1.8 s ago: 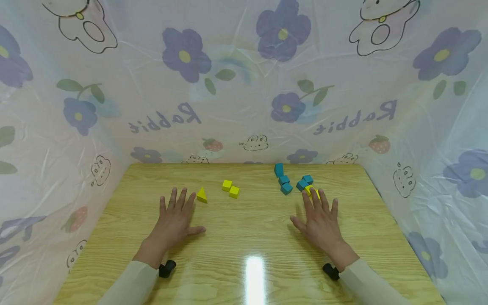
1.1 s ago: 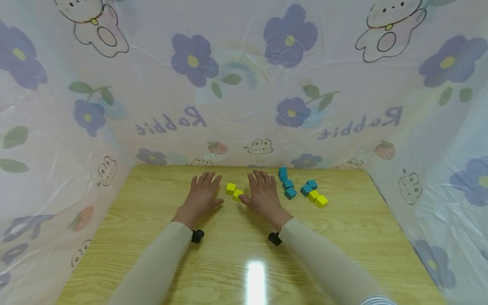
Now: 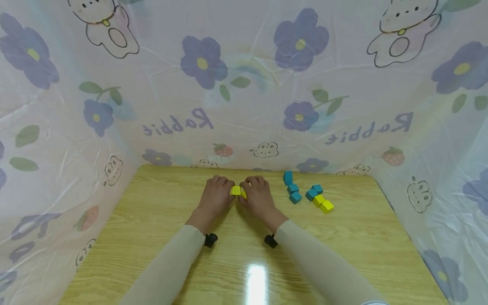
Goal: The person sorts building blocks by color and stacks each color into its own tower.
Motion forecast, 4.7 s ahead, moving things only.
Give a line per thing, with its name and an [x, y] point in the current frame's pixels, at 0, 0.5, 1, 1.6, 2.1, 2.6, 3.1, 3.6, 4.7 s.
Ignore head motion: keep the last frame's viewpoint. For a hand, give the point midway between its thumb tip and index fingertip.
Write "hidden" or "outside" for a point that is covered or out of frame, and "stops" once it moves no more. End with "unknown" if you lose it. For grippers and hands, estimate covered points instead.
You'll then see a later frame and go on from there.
yellow cube: [236, 191] [247, 227] stops
yellow cube: [243, 193] [246, 195] [246, 195] [246, 195] [246, 195] [246, 195] [249, 195] [268, 202] [259, 228]
left hand: [236, 193] [247, 228] stops
right hand: [242, 193] [253, 229] [254, 231] [254, 231] [265, 210] [253, 194] [255, 195] [276, 203] [265, 230]

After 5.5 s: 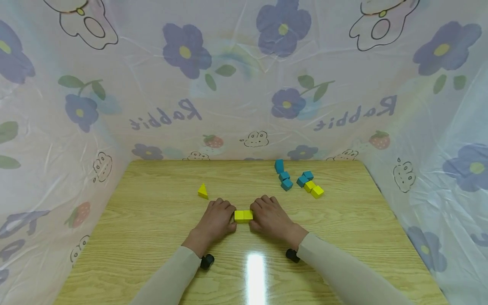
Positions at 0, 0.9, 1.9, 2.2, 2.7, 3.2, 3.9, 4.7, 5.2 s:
yellow cube: [317, 191] hidden [319, 189] [309, 190] [269, 199] [244, 209] [239, 212] stops
right hand: [254, 218] [314, 188] [328, 195] [317, 193] [276, 201] [249, 211] [244, 213] [252, 204] [302, 187]

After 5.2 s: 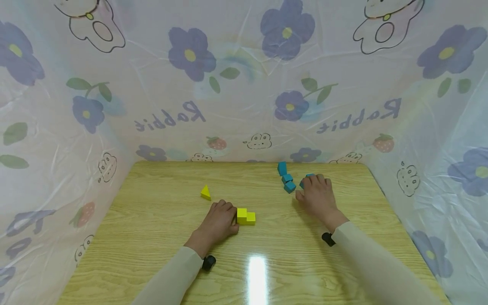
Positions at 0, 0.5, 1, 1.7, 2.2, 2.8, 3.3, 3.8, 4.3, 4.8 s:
yellow cube: [312, 188] [312, 188] [312, 189] [306, 188] [287, 194] [260, 207] [253, 212] stops
right hand: [305, 189] [320, 192] [321, 193] [315, 192] [297, 196] [267, 209] [259, 213] [256, 215] stops

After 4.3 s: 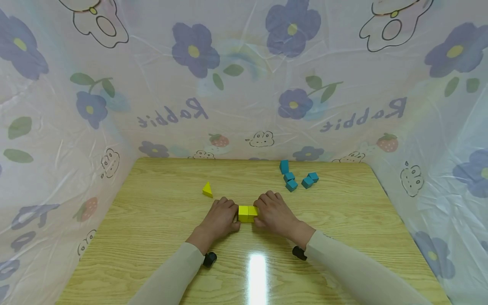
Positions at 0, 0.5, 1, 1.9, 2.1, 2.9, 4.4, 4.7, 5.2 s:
yellow triangular block: [207, 190] [207, 190] [207, 190] [207, 190] [207, 190] [207, 191] [211, 194] [217, 195] [222, 190]
left hand: [240, 220] [240, 219] [239, 219] [235, 217] [232, 216] [204, 189] [210, 197] [214, 195] [220, 193]

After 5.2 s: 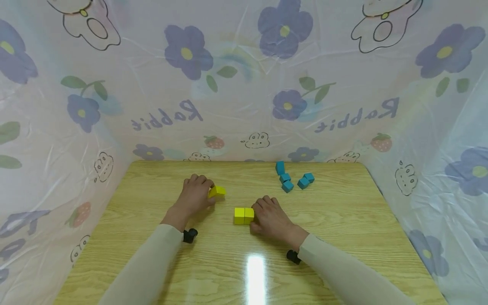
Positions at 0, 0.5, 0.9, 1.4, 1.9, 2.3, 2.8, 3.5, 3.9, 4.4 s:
yellow triangular block: [217, 192] [240, 201] [243, 208] stops
left hand: [216, 195] [238, 203] [240, 210] [241, 214] stops

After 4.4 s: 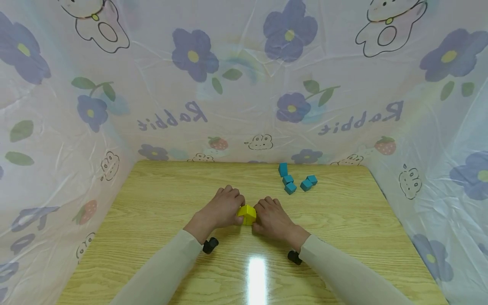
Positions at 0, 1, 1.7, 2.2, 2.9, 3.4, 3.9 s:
blue cube: [291, 188] [291, 188] [291, 188] [291, 188] [300, 210] [294, 219] [294, 218]
left hand: [244, 215] [274, 196] [293, 193] [291, 191] [296, 212] [291, 222] [289, 221]
right hand: [257, 220] [294, 207] [305, 188] [298, 188] [307, 211] [303, 219] [301, 218]

